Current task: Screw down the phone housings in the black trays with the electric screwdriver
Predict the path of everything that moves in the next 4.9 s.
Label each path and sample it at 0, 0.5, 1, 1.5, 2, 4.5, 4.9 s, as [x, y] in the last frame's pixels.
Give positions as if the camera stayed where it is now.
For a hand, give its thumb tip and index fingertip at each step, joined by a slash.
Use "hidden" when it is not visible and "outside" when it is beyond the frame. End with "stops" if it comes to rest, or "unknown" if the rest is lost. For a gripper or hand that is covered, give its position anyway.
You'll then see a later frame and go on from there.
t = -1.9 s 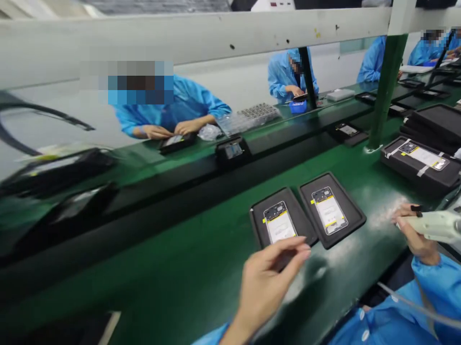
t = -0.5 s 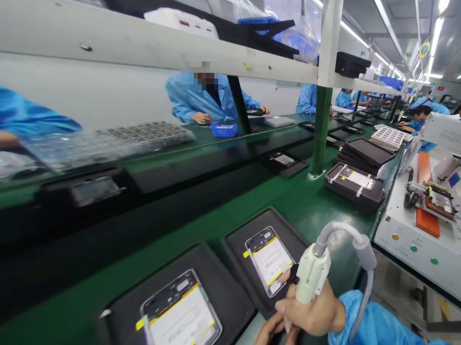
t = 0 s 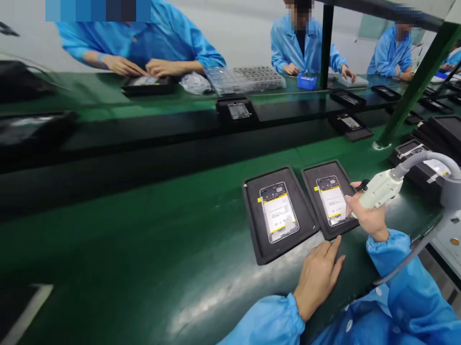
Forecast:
white electric screwdriver: [380, 190] [371, 188] [367, 201] [377, 198] [382, 195] [297, 201] [285, 210]
left hand: [342, 257]/[342, 240] [342, 257]/[342, 239] [342, 256]/[342, 238] [346, 259]/[341, 232] [344, 256]/[340, 231] [305, 210]/[294, 185] [291, 219]/[283, 188]
right hand: [348, 195]/[353, 187] [342, 195]/[345, 191] [338, 204]/[342, 201] [342, 202]/[347, 201] [339, 201]/[346, 187] unknown

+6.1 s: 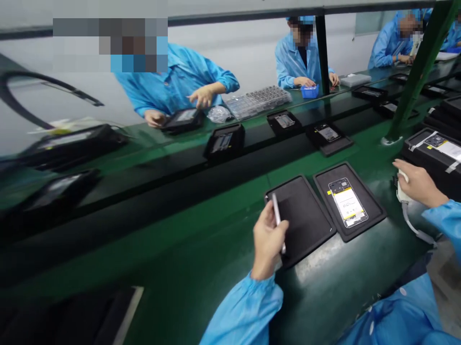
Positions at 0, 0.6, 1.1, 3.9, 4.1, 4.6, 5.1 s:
white electric screwdriver: [403, 187] [403, 189] [390, 197] hidden [396, 182] [402, 187] [400, 190]
phone housing with yellow tab: [278, 220] [292, 215] [288, 213] stops
left hand: [290, 222]/[280, 199] [294, 213]/[282, 199] [366, 235]/[346, 187] [350, 198]/[342, 180] [340, 216]/[335, 192] [331, 209]/[323, 198] [303, 214]/[288, 201]
right hand: [398, 176]/[389, 165] [415, 176]/[396, 175] [371, 191]/[374, 188] unknown

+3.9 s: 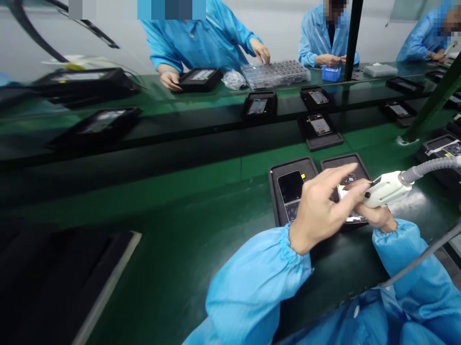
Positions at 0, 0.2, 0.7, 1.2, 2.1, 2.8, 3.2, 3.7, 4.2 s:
white electric screwdriver: hidden [416, 183] [409, 191] stops
phone housing with yellow tab: [292, 194] [292, 194] [292, 194] [294, 192] [286, 181] [298, 193] [274, 192] [326, 186] [231, 213]
phone housing with yellow tab: [352, 199] [352, 199] [352, 199] [349, 188] [352, 189] [351, 190] [340, 192] hidden hidden
black tray: [291, 194] [291, 194] [291, 194] [291, 194] [291, 194] [302, 204] [277, 207] [326, 203] [143, 296]
black tray: [349, 187] [349, 187] [349, 187] [349, 187] [349, 187] [356, 195] [344, 197] [330, 240] outside
left hand: [363, 190]/[358, 169] [344, 206]/[343, 183] [334, 199]/[327, 187] [305, 197]/[292, 182] [294, 190]/[290, 171] [286, 194]/[270, 189] [244, 202]/[243, 196] [309, 196]/[307, 187] [156, 307]/[168, 261]

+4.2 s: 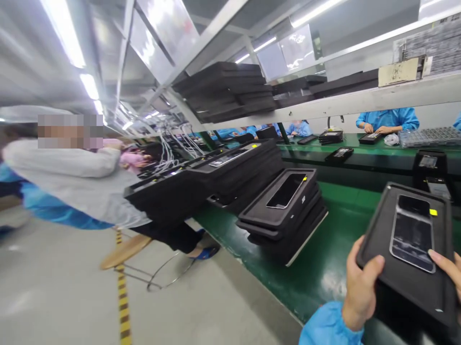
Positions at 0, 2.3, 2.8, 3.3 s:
left hand: [378, 258]/[366, 236] outside outside outside

